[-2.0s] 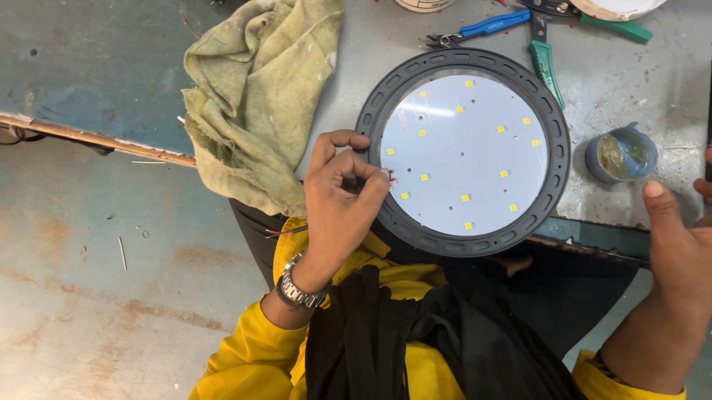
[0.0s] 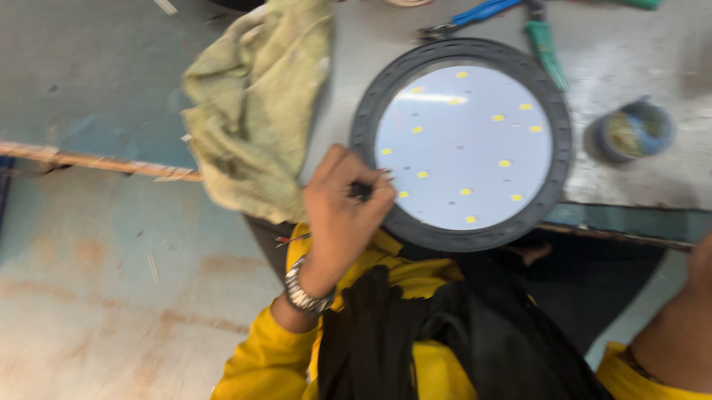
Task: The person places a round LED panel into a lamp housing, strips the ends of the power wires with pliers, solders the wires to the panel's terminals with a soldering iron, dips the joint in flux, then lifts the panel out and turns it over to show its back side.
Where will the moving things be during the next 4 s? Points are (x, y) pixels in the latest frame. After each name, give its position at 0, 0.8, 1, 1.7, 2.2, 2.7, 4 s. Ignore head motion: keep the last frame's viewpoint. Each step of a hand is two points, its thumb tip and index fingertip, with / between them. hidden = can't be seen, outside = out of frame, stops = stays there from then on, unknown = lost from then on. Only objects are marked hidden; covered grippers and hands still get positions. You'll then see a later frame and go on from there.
red and black power wires: (385, 174) (349, 185) (350, 186) (351, 195) (358, 192) stops
left hand: (381, 178)/(368, 183) (342, 187)/(334, 192) (342, 189)/(336, 195) (346, 196)/(330, 199) (355, 193)/(342, 196) stops

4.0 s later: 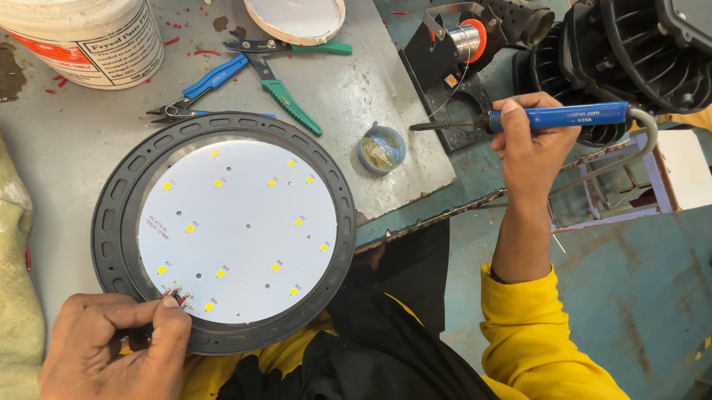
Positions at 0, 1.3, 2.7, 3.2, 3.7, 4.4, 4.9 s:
blue soldering iron: (506, 120) (497, 155) (321, 203) (304, 215) (316, 198) (407, 158) (406, 160)
red and black power wires: (177, 298) (198, 274) (201, 266) (193, 273) (191, 275) stops
left hand: (171, 299)/(153, 313) (193, 281)/(179, 292) (198, 271)/(184, 283) (189, 279)/(174, 292) (188, 281)/(173, 294) (200, 315)/(189, 289) (211, 279)/(188, 285)
right hand: (509, 104)/(499, 111) (534, 161)/(504, 163) (328, 184)/(330, 188) (308, 194)/(307, 196) (327, 172)/(323, 180) (436, 157)/(411, 161) (429, 160)/(408, 164)

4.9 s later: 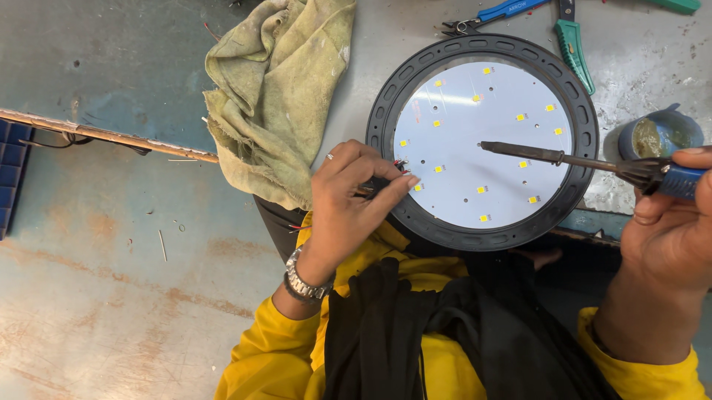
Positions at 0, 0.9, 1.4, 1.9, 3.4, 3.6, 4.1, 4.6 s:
blue soldering iron: (670, 178) (656, 183) (579, 178) (553, 173) (580, 155) (564, 152) (551, 157) (573, 146)
red and black power wires: (399, 167) (398, 169) (403, 176) (406, 177) (409, 181) stops
left hand: (411, 181)/(396, 175) (398, 184)/(389, 179) (398, 166)/(386, 136) (402, 163)/(384, 144) (404, 162)/(386, 148) stops
right hand: (711, 192)/(670, 184) (680, 186)/(659, 184) (612, 166)/(599, 169) (581, 156)/(570, 156) (621, 130)/(605, 143) (596, 129)/(584, 145) (579, 132)/(570, 141) (610, 120)/(593, 133)

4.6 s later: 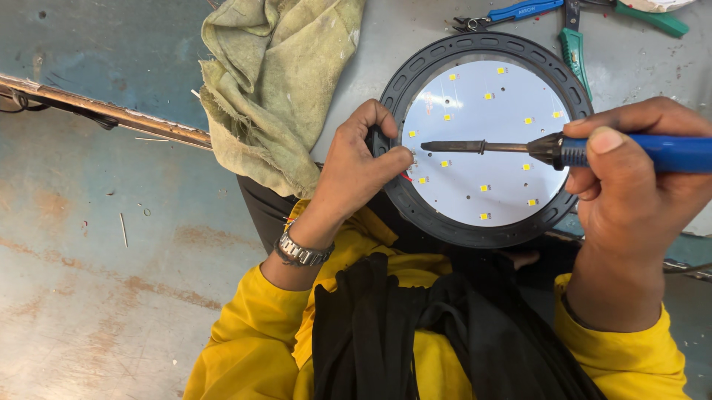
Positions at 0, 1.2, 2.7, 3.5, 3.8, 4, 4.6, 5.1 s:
blue soldering iron: (568, 151) (564, 153) (570, 149) (650, 174) (592, 175) (554, 179) outside (704, 146)
small blue flux cup: (653, 146) (653, 146) (653, 146) (653, 146) (653, 146) (653, 146) (653, 146) (632, 158)
red and black power wires: (407, 174) (407, 168) (410, 172) (405, 162) (405, 158) (404, 159) (384, 167) (363, 170)
left hand: (405, 153)/(389, 140) (403, 149)/(390, 140) (410, 149)/(394, 138) (382, 157)/(384, 140) (397, 190)/(401, 174) (406, 184)/(405, 168) (378, 185)/(377, 171) (357, 167)/(353, 165)
right hand: (606, 129)/(587, 140) (599, 130)/(586, 142) (602, 129)/(589, 138) (685, 195)/(659, 184) (615, 210)/(611, 172) (554, 213)/(556, 172) (706, 208)/outside (592, 190)/(682, 142)

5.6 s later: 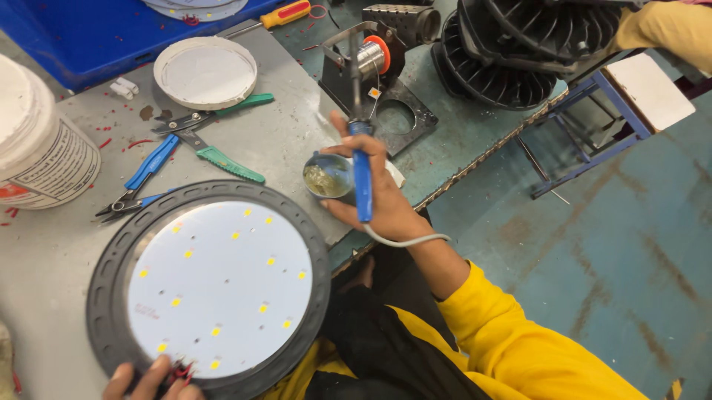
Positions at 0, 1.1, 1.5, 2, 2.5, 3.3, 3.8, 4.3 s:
blue soldering iron: (359, 133) (281, 225) (259, 254) (259, 263) (271, 277) (288, 276) (297, 277) (293, 284)
small blue flux cup: (329, 174) (256, 286) (241, 318) (242, 321) (251, 326) (256, 323) (265, 324) (261, 330)
red and black power wires: hidden (189, 363) (199, 361) (200, 361) (201, 364) (203, 356) stops
right hand: (323, 209)/(342, 145) (272, 329)/(271, 252) (262, 354)/(249, 293) (264, 359)/(249, 300) (271, 362)/(260, 315) (276, 352)/(264, 316) (285, 353)/(277, 318) (284, 357)/(270, 330)

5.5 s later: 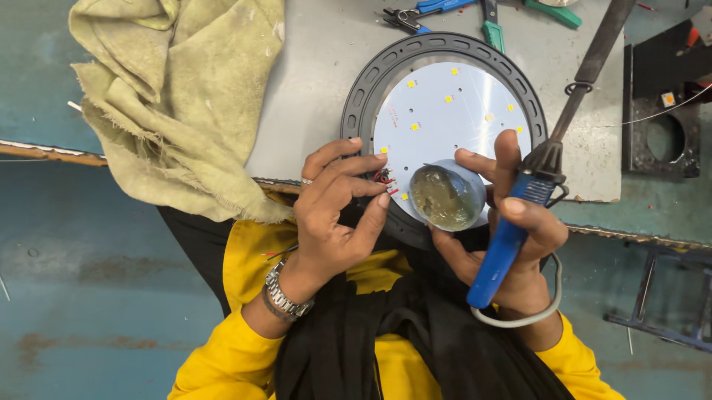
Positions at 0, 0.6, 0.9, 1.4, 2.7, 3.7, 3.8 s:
blue soldering iron: (534, 189) (506, 197) (502, 199) (514, 195) (666, 164) (604, 219) (596, 225)
small blue flux cup: (446, 196) (431, 192) (429, 194) (439, 192) (581, 163) stops
right hand: (428, 229)/(497, 207) (413, 221)/(469, 212) (413, 223)/(467, 214) (422, 221)/(485, 207) (551, 181)/(640, 169) (530, 202)/(607, 179) (526, 202)/(598, 172)

